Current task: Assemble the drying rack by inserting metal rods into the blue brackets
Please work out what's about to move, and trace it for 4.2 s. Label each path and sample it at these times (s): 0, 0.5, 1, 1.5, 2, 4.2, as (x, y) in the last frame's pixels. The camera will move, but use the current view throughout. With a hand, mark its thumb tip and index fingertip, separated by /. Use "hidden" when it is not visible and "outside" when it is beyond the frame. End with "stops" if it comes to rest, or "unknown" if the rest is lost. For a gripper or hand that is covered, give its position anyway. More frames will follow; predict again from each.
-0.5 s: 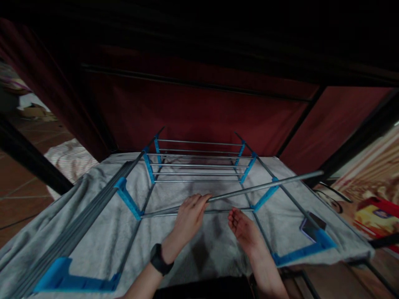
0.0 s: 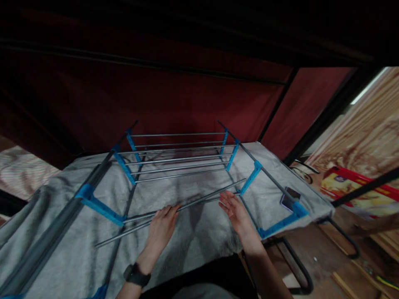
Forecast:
gray metal rod: (175, 211) (177, 213) (180, 215) (181, 215) (194, 221) (200, 220)
left hand: (176, 212)/(180, 207) (178, 216)/(182, 210) (173, 221)/(176, 217) (173, 221)/(176, 217) (168, 234)/(177, 225) (126, 231)/(124, 236)
right hand: (229, 198)/(229, 195) (233, 194)/(234, 198) (232, 194)/(233, 193) (234, 192)/(236, 194) (231, 214)/(228, 211) unknown

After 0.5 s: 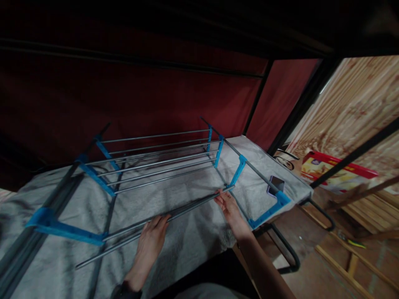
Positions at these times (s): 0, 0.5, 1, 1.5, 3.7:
gray metal rod: (165, 221) (168, 222) (169, 222) (184, 225) (190, 224)
left hand: (166, 224)/(171, 217) (162, 230)/(165, 225) (162, 230)/(164, 225) (157, 244)/(167, 233) (105, 253)/(103, 259)
right hand: (221, 192)/(223, 196) (221, 191)/(222, 190) (222, 189)/(225, 191) (222, 212)/(219, 209) unknown

